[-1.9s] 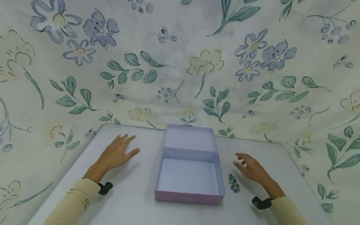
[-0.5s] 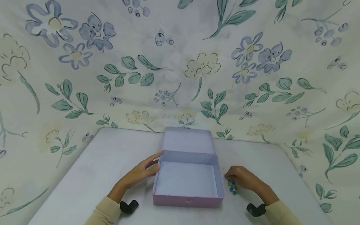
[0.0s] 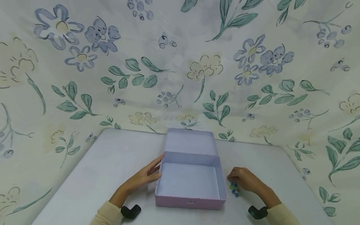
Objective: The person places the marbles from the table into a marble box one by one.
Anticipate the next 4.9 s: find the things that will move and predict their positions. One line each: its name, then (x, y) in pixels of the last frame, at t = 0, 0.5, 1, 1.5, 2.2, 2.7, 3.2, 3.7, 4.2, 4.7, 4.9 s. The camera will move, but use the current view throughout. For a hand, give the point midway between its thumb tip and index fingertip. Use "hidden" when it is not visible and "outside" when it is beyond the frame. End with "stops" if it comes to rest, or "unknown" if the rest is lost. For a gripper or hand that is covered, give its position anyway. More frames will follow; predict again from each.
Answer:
blue glass marble: hidden (231, 176) (231, 173) hidden hidden hidden hidden hidden hidden (185, 174) (185, 174)
right hand: (219, 178) (221, 175) (221, 171) (213, 164) (192, 161) (180, 162) (174, 171) (174, 174) (173, 176) (174, 170) (180, 165)

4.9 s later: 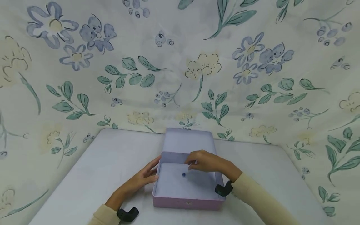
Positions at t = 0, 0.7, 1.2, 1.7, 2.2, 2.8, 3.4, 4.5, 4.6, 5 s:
right hand: (178, 166) (218, 164) (222, 176) (222, 181) (222, 179) (218, 163) (194, 156) (168, 166) stops

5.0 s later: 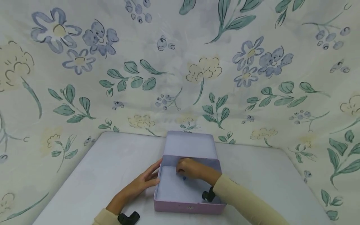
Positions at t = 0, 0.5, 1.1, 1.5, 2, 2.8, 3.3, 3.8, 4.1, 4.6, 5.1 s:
deep blue glass marble: (237, 189) (237, 189) (237, 189) (237, 189) (237, 189) (237, 189) (237, 189) (237, 189) (238, 189) (238, 189) (240, 182)
right hand: (168, 172) (167, 174) (170, 170) (178, 167) (198, 161) (228, 176) (228, 184) (225, 187) (225, 189) (226, 189) (229, 181)

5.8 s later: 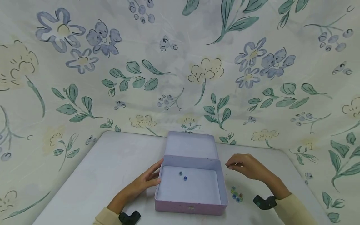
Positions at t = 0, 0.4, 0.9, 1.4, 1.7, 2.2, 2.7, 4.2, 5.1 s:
deep blue glass marble: (228, 167) (213, 161) (197, 161) (188, 168) (186, 170) (186, 174) (187, 175) stops
right hand: (218, 167) (204, 162) (187, 162) (178, 167) (176, 168) (177, 174) (176, 175) (180, 170) (212, 167)

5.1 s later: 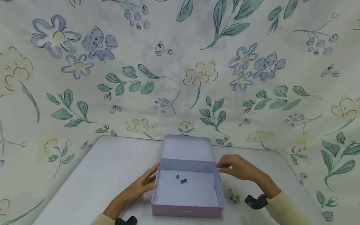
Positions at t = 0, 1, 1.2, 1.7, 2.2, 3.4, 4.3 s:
teal blue glass marble: (231, 190) (231, 190) (231, 190) (231, 190) (229, 190) (230, 176) (194, 166)
right hand: (208, 169) (225, 185) (224, 186) (220, 188) (219, 190) (219, 176) (185, 166)

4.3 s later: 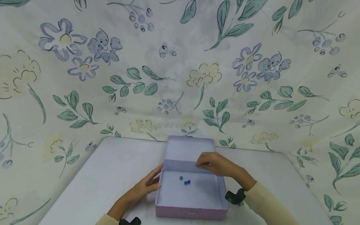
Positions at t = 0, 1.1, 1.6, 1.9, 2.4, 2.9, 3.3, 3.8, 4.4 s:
teal blue glass marble: (198, 167) hidden hidden hidden hidden (186, 182) stops
right hand: (189, 167) (173, 177) (174, 180) (175, 179) (175, 183) (176, 180) (180, 171) (194, 172) (216, 177)

